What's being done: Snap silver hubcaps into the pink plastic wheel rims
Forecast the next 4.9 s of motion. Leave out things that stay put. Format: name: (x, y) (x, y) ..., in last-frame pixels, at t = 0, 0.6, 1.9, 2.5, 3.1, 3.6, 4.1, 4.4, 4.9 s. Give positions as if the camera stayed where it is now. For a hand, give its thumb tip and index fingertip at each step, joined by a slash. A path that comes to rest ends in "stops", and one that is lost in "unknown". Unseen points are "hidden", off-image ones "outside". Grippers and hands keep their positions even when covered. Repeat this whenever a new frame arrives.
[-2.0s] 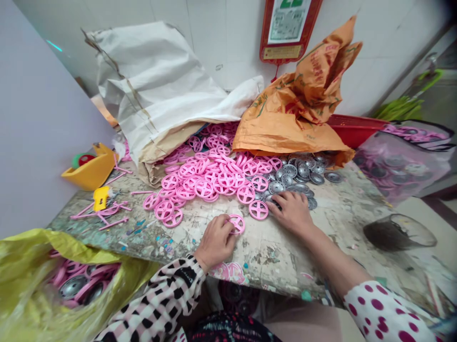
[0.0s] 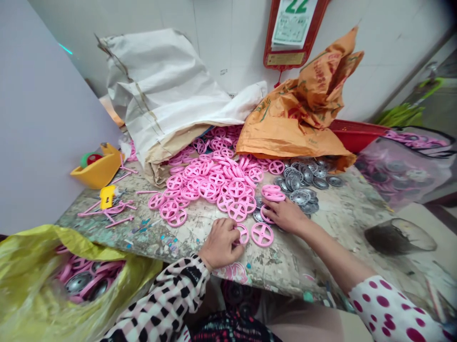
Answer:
pink plastic wheel rim: (241, 235) (243, 235) (245, 237) (245, 239) (262, 249) (258, 262) (261, 259) (260, 261) (260, 255)
pink plastic wheel rim: (273, 194) (291, 211) (291, 221) stops
silver hubcap: hidden hidden (300, 226) (303, 229) (263, 251) (258, 264) (261, 260) (260, 261) (260, 255)
left hand: (242, 246)/(237, 244) (244, 244)/(240, 244) (244, 249)/(244, 244) (238, 248)/(242, 249) (256, 244)/(250, 242) (259, 256)/(251, 253) (266, 265)/(258, 252) (268, 266)/(262, 253) (263, 257)/(262, 251)
right hand: (263, 210)/(262, 200) (279, 219)/(275, 215) (298, 235)/(289, 228) (299, 229)/(296, 227) (276, 248)/(275, 246) (264, 260)/(263, 248) (266, 257)/(267, 248) (270, 257)/(270, 243) (263, 265)/(267, 253)

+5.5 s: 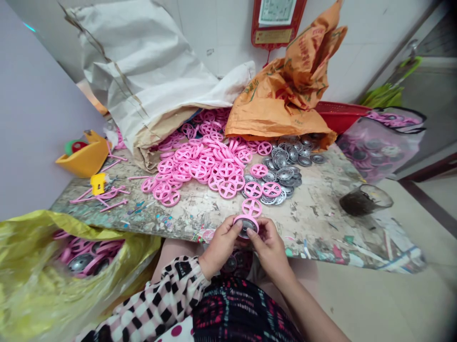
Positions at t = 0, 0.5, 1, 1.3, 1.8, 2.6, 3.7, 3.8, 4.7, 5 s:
pink plastic wheel rim: (251, 207) (251, 207) (251, 207) (252, 208) (244, 220) (243, 222) (242, 228) (242, 229) hidden hidden
pink plastic wheel rim: (253, 190) (253, 190) (253, 190) (253, 190) (253, 190) (253, 190) (253, 190) (253, 190) (250, 194) (239, 224)
silver hubcap: hidden hidden (267, 199) (267, 199) (267, 199) (267, 196) (243, 230) (243, 231) hidden hidden
left hand: (246, 223)/(248, 221) (248, 228)/(252, 226) (240, 233)/(242, 221) (237, 230)/(240, 223) (234, 230)/(241, 222) (236, 232)/(240, 228) (244, 224)/(237, 224) (244, 224)/(238, 224) (237, 224)/(234, 220) (236, 229)/(239, 218)
right hand: (251, 228)/(254, 224) (252, 231)/(254, 219) (247, 249)/(243, 240) (255, 218)/(253, 216) (266, 200)/(266, 195) (268, 203)/(264, 199) (246, 223)/(245, 221) (246, 223)/(246, 222) (247, 200)/(250, 191) (242, 226)/(243, 217)

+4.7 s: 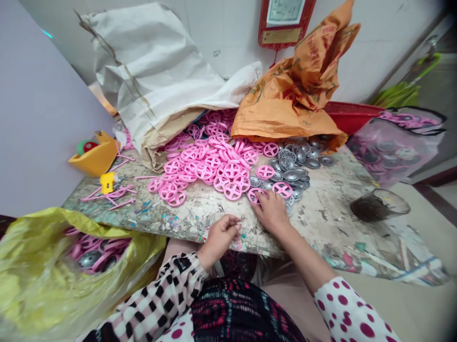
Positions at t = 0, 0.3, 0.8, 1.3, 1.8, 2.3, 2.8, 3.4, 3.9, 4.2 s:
pink plastic wheel rim: (256, 196) (246, 227) (240, 222) (235, 216) (244, 228) (246, 235) hidden hidden hidden hidden
pink plastic wheel rim: (233, 191) (233, 191) (233, 191) (233, 191) (233, 191) (233, 191) (233, 191) (234, 194) (241, 214) (247, 219)
silver hubcap: hidden (253, 194) (251, 194) (242, 213) (244, 230) (246, 234) hidden hidden hidden hidden
silver hubcap: hidden hidden hidden (256, 203) (256, 203) (256, 203) (256, 203) (258, 200) (259, 214) (264, 209)
left hand: (242, 226)/(240, 222) (241, 231)/(245, 220) (240, 220)/(238, 219) (235, 214)/(236, 215) (245, 223)/(244, 224) (248, 243)/(246, 233) (234, 228)/(235, 223) (232, 204)/(235, 202) (238, 220)/(235, 208) (247, 224)/(242, 213)
right hand: (253, 202)/(256, 192) (248, 228)/(249, 219) (248, 197)/(255, 191) (248, 210)/(249, 208) (246, 227)/(243, 220) (248, 230)/(248, 225) (250, 246)/(247, 238) (264, 208)/(256, 197) (266, 213)/(262, 204) (271, 214)/(271, 203)

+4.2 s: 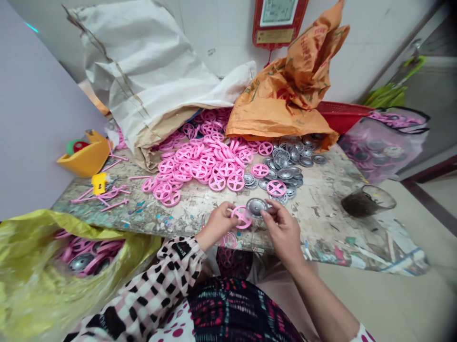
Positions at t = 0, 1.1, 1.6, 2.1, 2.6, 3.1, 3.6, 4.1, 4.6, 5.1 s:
pink plastic wheel rim: (236, 182) (236, 182) (237, 182) (241, 190) (248, 220) (249, 228) hidden hidden hidden hidden
pink plastic wheel rim: (276, 188) (276, 188) (276, 188) (276, 188) (276, 188) (276, 188) (275, 189) (265, 202) (243, 219) (246, 222)
pink plastic wheel rim: (217, 182) (217, 182) (217, 182) (213, 191) stops
silver hubcap: (277, 207) (277, 207) (276, 206) (277, 208) (250, 222) (249, 230) hidden hidden hidden hidden
silver hubcap: hidden hidden hidden hidden (279, 199) (279, 199) (278, 198) (276, 203) (256, 221) (267, 215)
left hand: (241, 222)/(237, 212) (234, 219)/(233, 213) (233, 189)/(233, 179) (241, 192)/(241, 190) (253, 214)/(249, 213) (253, 224)/(250, 222) (235, 226)/(235, 220) (238, 217)/(238, 219) (240, 218)/(242, 220) (243, 222)/(245, 220)
right hand: (264, 212)/(264, 201) (252, 239)/(248, 230) (276, 209)/(284, 202) (281, 209)/(284, 203) (255, 218)/(258, 212) (253, 229)/(253, 223) (276, 198)/(280, 190) (272, 203)/(271, 194) (258, 229)/(250, 221) (274, 212)/(272, 208)

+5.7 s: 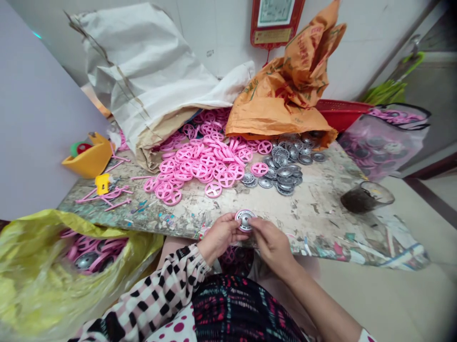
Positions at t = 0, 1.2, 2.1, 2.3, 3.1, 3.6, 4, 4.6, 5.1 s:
pink plastic wheel rim: (214, 190) (214, 189) (227, 200) (228, 200) (244, 212) (244, 234) hidden hidden hidden
pink plastic wheel rim: (226, 180) (226, 180) (226, 180) (226, 180) (226, 180) (226, 180) (227, 178) (229, 184) (243, 189)
silver hubcap: (265, 182) (265, 182) (263, 199) (264, 202) (244, 214) (244, 236) hidden hidden hidden
left hand: (246, 220)/(244, 219) (213, 199)/(215, 192) (226, 206)/(226, 199) (230, 207)/(225, 193) (246, 211)/(240, 207) (243, 216)/(240, 206) (226, 188)/(227, 182) (228, 190)/(226, 183) (241, 193)/(241, 182)
right hand: (257, 230)/(246, 221) (257, 226)/(254, 223) (264, 202)/(265, 193) (263, 205)/(265, 195) (250, 212)/(253, 205) (248, 232)/(243, 228) (251, 210)/(248, 205) (248, 189)/(248, 188) (259, 179)/(253, 172)

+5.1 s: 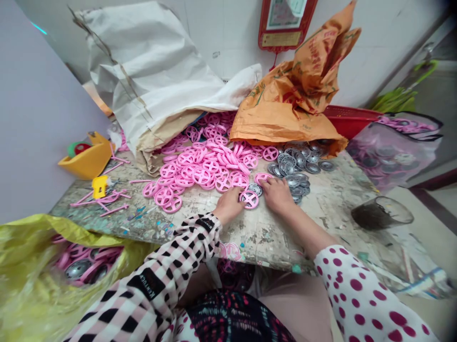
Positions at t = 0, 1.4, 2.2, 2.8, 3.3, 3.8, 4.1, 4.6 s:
pink plastic wheel rim: (248, 199) (242, 222) (258, 242) hidden hidden hidden hidden hidden
pink plastic wheel rim: (239, 180) (239, 180) (239, 180) (239, 180) (240, 183) (243, 200) (254, 213) (257, 226)
silver hubcap: (254, 190) (242, 220) (256, 242) hidden hidden hidden hidden hidden
silver hubcap: hidden (254, 192) (254, 192) (254, 192) (254, 189) (264, 199) (257, 215) (258, 230)
left hand: (245, 203)/(246, 191) (241, 219)/(242, 218) (259, 245)/(255, 236) (238, 219)/(239, 216) (241, 192)/(239, 176) (243, 198)/(242, 196) (257, 210)/(251, 208) (261, 222)/(252, 220)
right hand: (264, 189)/(259, 180) (253, 233)/(241, 225) (257, 235)/(254, 231) (250, 263)/(246, 250) (254, 196)/(250, 191) (268, 196)/(264, 194) (260, 209)/(259, 202) (258, 219)/(259, 216)

